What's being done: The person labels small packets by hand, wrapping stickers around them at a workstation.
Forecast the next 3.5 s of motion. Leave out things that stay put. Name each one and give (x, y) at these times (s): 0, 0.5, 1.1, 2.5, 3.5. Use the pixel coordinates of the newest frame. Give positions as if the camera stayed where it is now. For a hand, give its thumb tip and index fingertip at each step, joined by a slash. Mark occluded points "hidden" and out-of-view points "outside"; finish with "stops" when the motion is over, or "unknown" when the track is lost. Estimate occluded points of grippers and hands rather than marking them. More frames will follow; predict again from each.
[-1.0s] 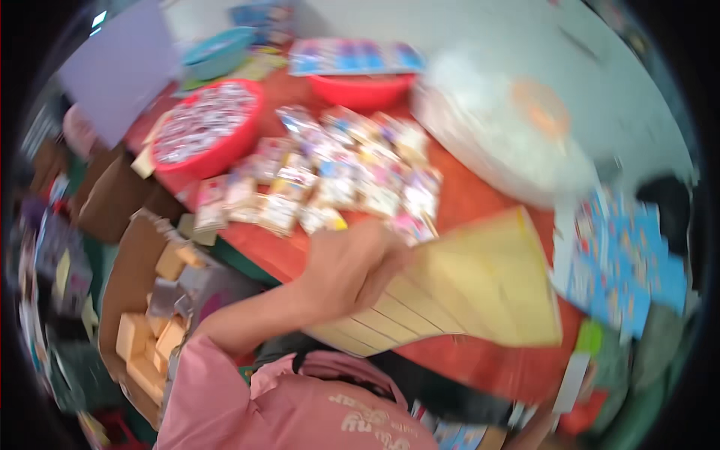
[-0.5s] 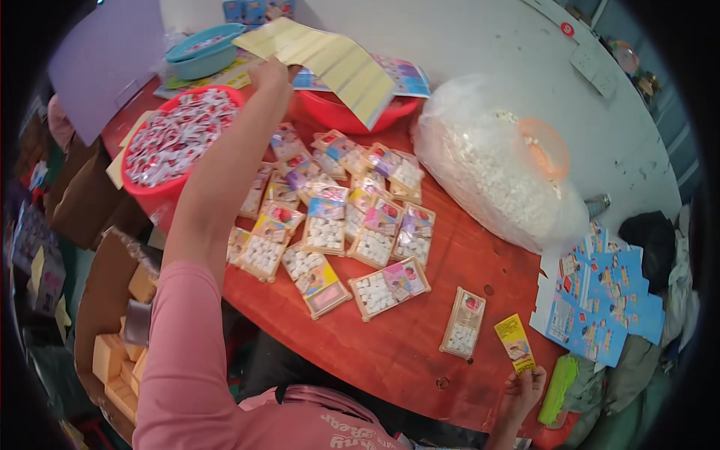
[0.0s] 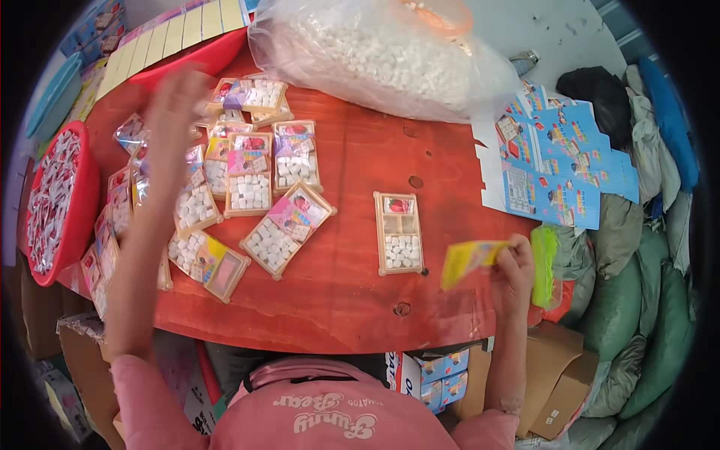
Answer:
yellow printed sticker strip: (475, 258) (401, 221) (398, 219) (305, 333) (271, 354)
small beige packet of white candies: (398, 233) (398, 233) (391, 233) (302, 343) (278, 367)
left hand: (200, 82)/(197, 73) (374, 216)/(364, 201) (366, 215)/(361, 204) (280, 353)/(275, 345) (251, 366)/(270, 351)
right hand: (500, 252)/(509, 242) (435, 216)/(444, 213) (419, 221)/(437, 218) (324, 321)/(341, 307) (280, 346)/(290, 345)

